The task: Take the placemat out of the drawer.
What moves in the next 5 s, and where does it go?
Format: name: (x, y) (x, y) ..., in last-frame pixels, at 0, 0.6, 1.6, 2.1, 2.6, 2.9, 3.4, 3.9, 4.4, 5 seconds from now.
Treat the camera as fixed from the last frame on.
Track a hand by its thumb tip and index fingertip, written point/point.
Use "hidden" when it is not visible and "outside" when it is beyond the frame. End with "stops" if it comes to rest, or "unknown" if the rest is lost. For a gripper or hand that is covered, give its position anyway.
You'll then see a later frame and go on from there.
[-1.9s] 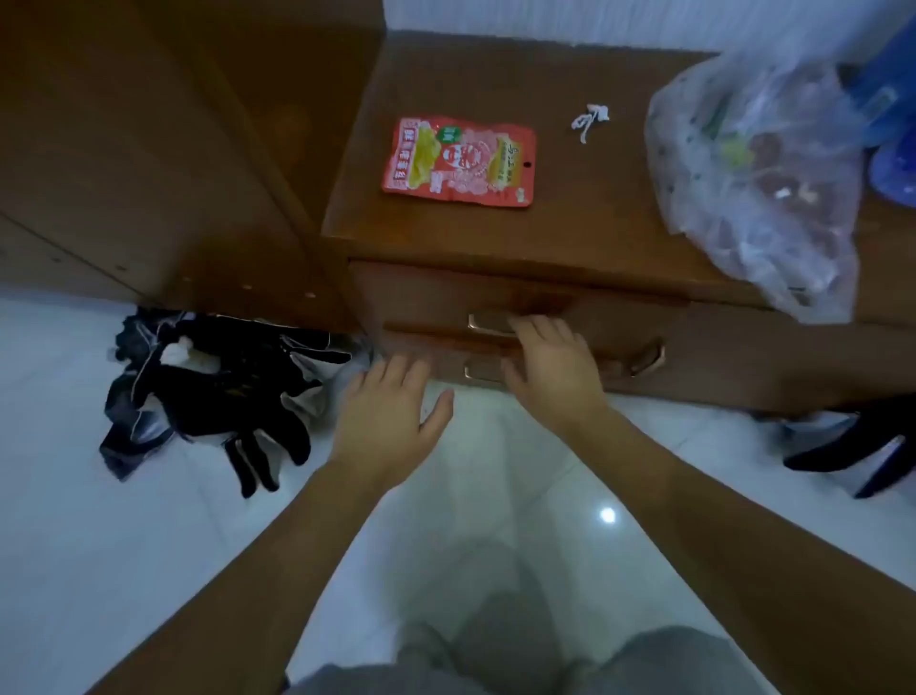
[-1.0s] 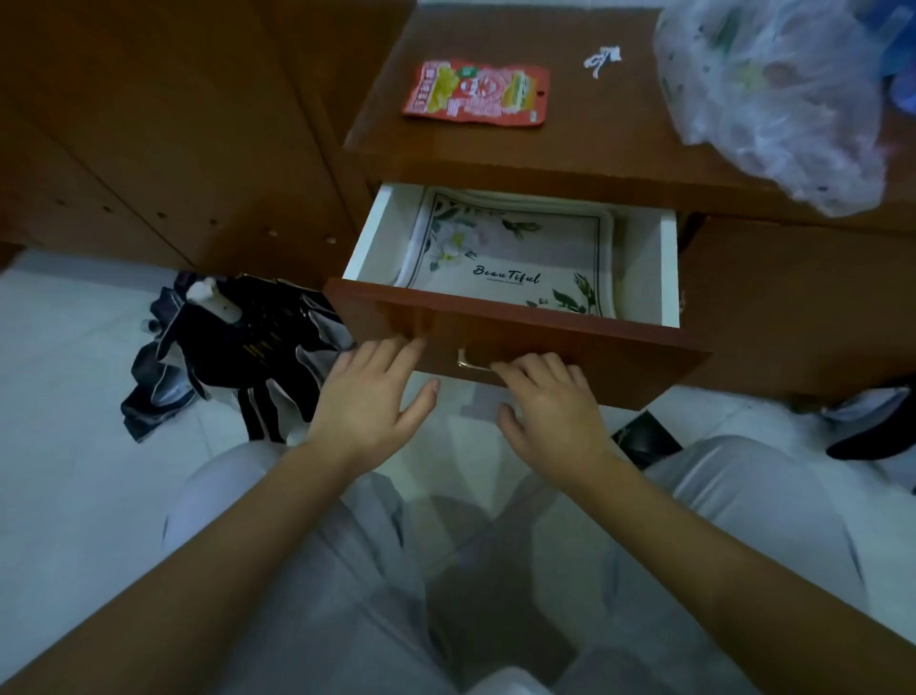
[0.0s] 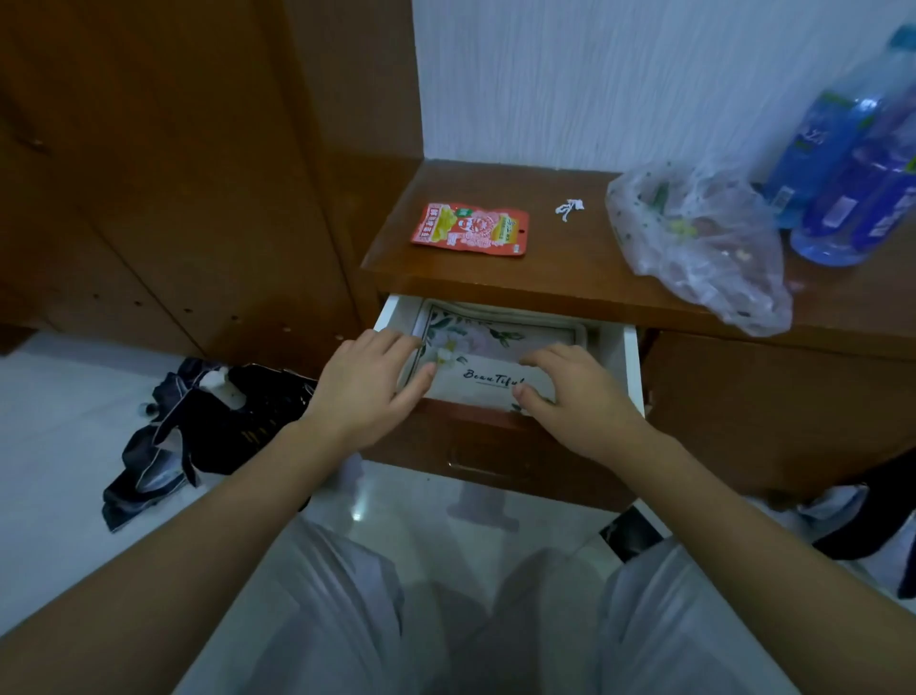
white floral 'Beautiful' placemat: (494, 370) (494, 370) (489, 361) (491, 363) (491, 368) (490, 360) (489, 356) (480, 334) (467, 219) (499, 279)
blue floral placemats: hidden hidden hidden hidden hidden hidden (427, 400) (471, 368) (476, 288) (498, 322)
left hand: (430, 364)/(418, 348) (416, 357)/(409, 354) (375, 397)/(367, 376) (376, 398)/(368, 377) (376, 400)/(368, 381) (377, 398)/(369, 379) (380, 393)/(374, 371) (418, 362)/(409, 317) (421, 256)/(417, 233) (344, 272)/(368, 301)
right hand: (516, 382)/(520, 356) (471, 378)/(462, 343) (406, 399)/(391, 384) (402, 415)/(392, 388) (436, 425)/(417, 404) (426, 410)/(412, 403) (453, 402)/(442, 400) (481, 370)/(481, 362) (498, 271)/(496, 266) (597, 354)/(613, 360)

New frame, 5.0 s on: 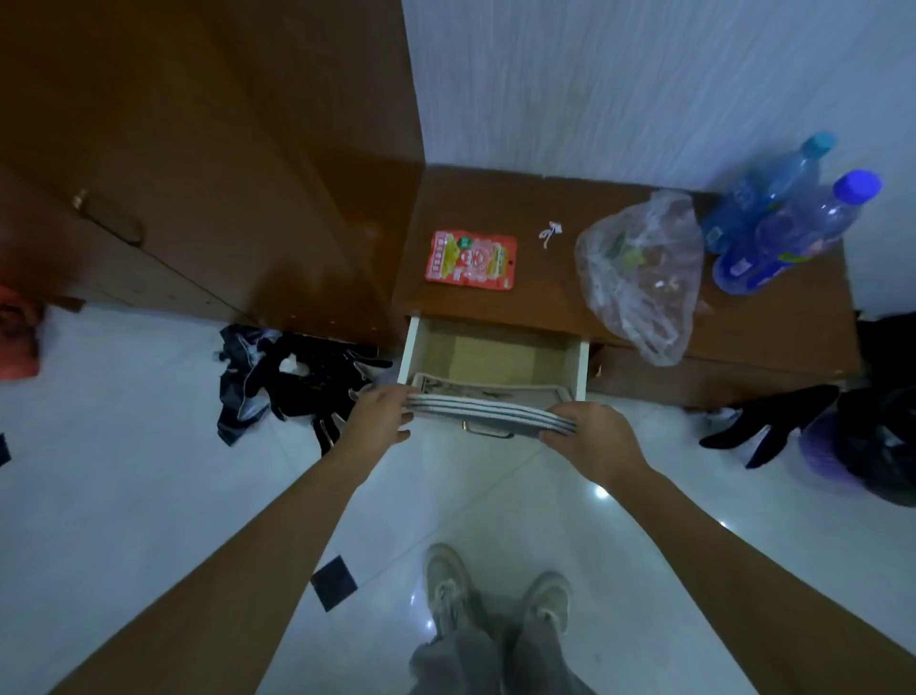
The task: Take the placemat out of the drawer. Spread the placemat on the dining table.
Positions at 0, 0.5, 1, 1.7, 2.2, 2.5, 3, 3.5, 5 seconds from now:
white floral 'Beautiful' placemat: (491, 397) (499, 409) (500, 410) (502, 433) (631, 425) (778, 580) (71, 529) outside hidden
blue floral placemats: (491, 416) (517, 489) (519, 493) (526, 517) (676, 616) outside outside outside hidden
left hand: (405, 391)/(418, 396) (427, 453)/(420, 431) (432, 421)/(416, 404) (432, 443)/(417, 410) (478, 448)/(442, 368) (451, 636)/(376, 505) outside unknown
right hand: (541, 433)/(549, 436) (567, 437)/(574, 425) (574, 438)/(582, 415) (582, 447)/(588, 426) (804, 471)/(824, 413) outside (519, 466)/(515, 351) outside unknown

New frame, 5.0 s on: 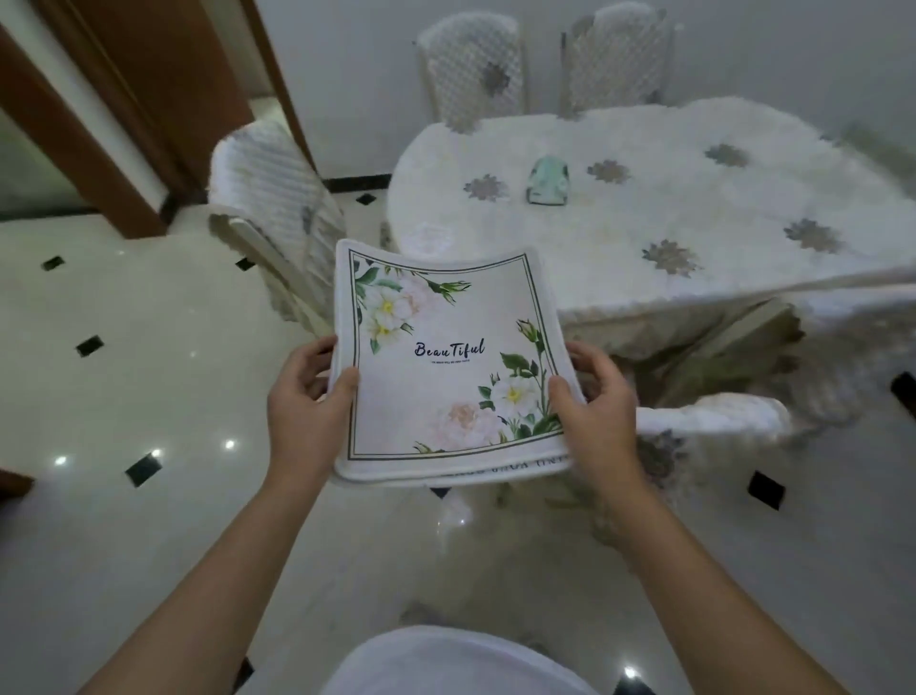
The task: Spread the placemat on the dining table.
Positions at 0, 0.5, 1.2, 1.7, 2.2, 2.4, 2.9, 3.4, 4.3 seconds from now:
white floral 'Beautiful' placemat: (449, 358) (299, 288) (332, 193) (362, 139) (471, 151) (481, 171) (468, 219) (469, 206) (465, 176)
blue floral placemats: (487, 469) (347, 376) (354, 262) (378, 202) (443, 211) (443, 227) (420, 263) (421, 249) (468, 195)
left hand: (353, 372)/(339, 340) (217, 311)/(198, 289) (273, 198)/(265, 182) (310, 138)/(302, 125) (436, 136)/(444, 123) (457, 150)/(468, 137) (439, 195)/(449, 187) (435, 183)/(448, 175) (437, 159)/(444, 154)
right hand: (553, 381)/(560, 347) (388, 286)/(388, 257) (398, 200)/(401, 181) (420, 148)/(424, 132) (504, 182)/(520, 170) (500, 207)/(518, 196) (467, 262)/(486, 260) (476, 246)/(495, 245) (466, 204)/(476, 205)

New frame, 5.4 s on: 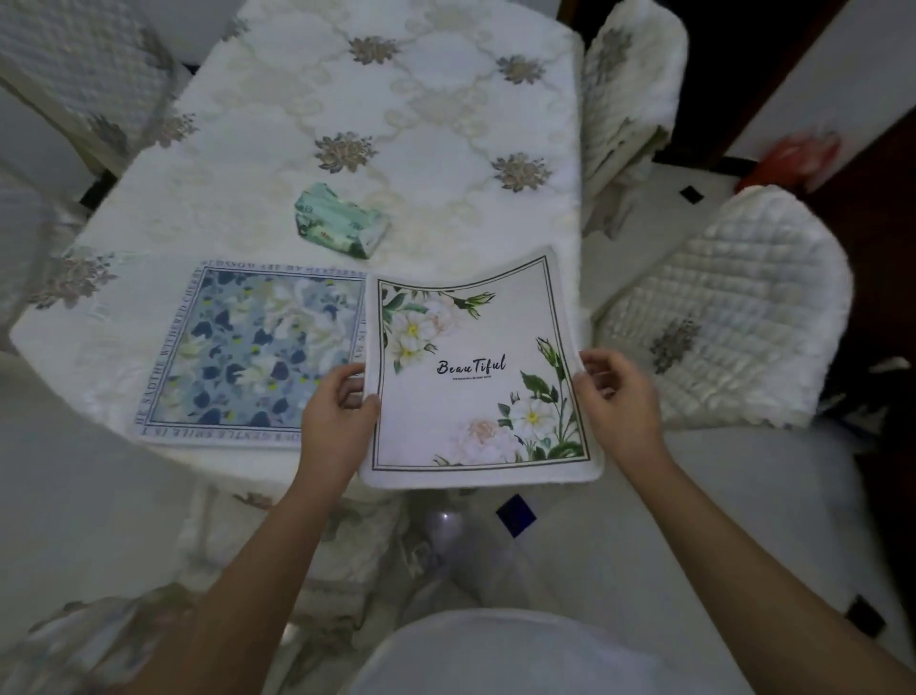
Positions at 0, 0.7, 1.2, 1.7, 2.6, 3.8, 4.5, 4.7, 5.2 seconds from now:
white floral 'Beautiful' placemat: (474, 373) outside outside (770, 168) (580, 267) (491, 261) (485, 264) stops
left hand: (371, 399)/(369, 372) (781, 459)/(808, 427) (834, 269)/(854, 235) (685, 196)/(685, 162) (553, 348)/(531, 332) (506, 329)/(479, 333) (482, 324)/(458, 329) (467, 301)/(444, 306) (438, 281)/(404, 290)
right hand: (578, 375)/(576, 362) outside outside (854, 166)/(851, 154) (608, 195)/(596, 189) (509, 205)/(494, 200) (498, 217)/(478, 205) (471, 232)/(445, 223) (449, 245)/(419, 237)

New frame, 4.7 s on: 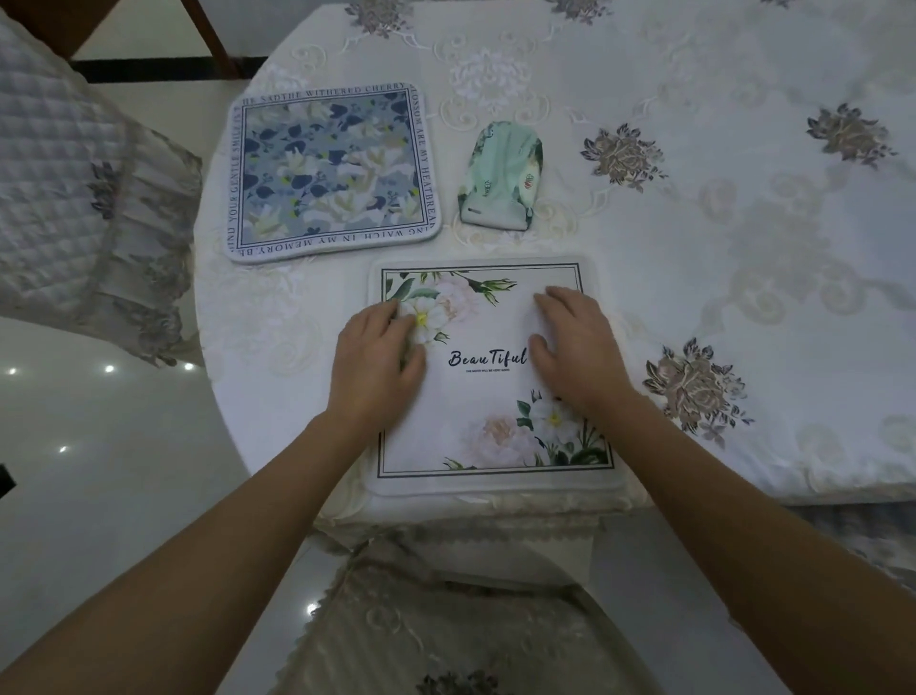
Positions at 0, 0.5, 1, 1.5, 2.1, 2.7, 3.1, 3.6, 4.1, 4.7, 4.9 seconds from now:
left hand: (415, 348)/(409, 324) (434, 305)/(424, 274) (450, 305)/(439, 273) (421, 334)/(404, 310) (416, 503)/(395, 463) (429, 546)/(416, 497) (470, 544)/(450, 493) (409, 529)/(397, 482) (422, 373)/(403, 343) (465, 321)/(449, 300) (448, 375)/(431, 347)
right hand: (540, 338)/(544, 300) (505, 312)/(508, 273) (491, 309)/(491, 273) (557, 345)/(568, 300) (574, 494)/(586, 442) (534, 538)/(529, 479) (494, 540)/(490, 485) (583, 510)/(587, 456) (562, 369)/(572, 326) (497, 316)/(502, 280) (523, 369)/(529, 329)

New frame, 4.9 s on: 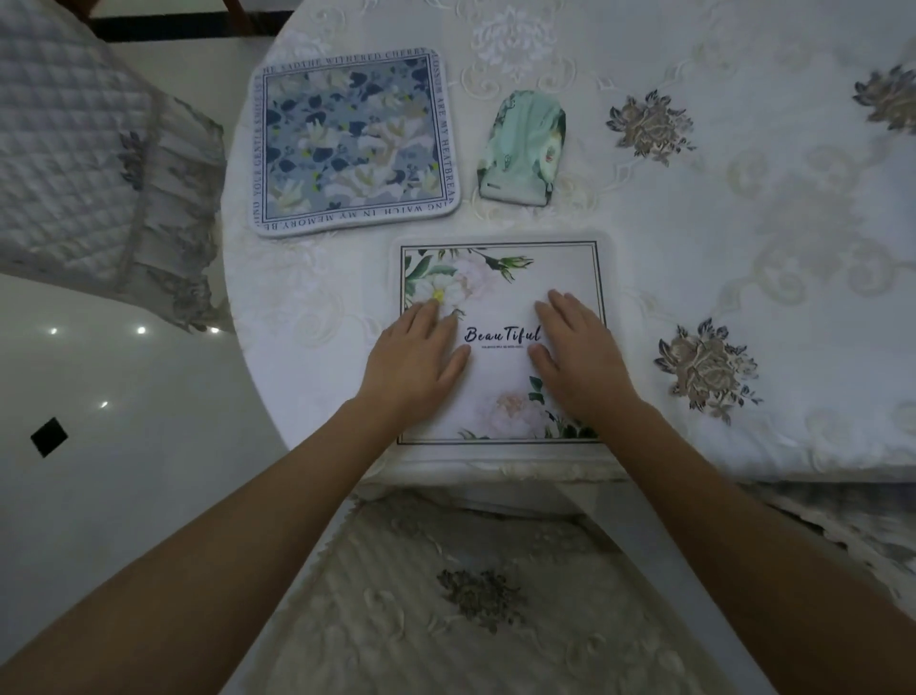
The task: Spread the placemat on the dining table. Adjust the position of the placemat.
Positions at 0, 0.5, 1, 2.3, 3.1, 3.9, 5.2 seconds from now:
left hand: (463, 348)/(447, 320) (335, 487)/(321, 457) outside outside outside outside/(10, 157) (318, 93)/(333, 61)
right hand: (536, 343)/(544, 304) (509, 460)/(516, 413) outside/(13, 667) outside outside (14, 181)/(70, 165) (346, 208)/(387, 198)

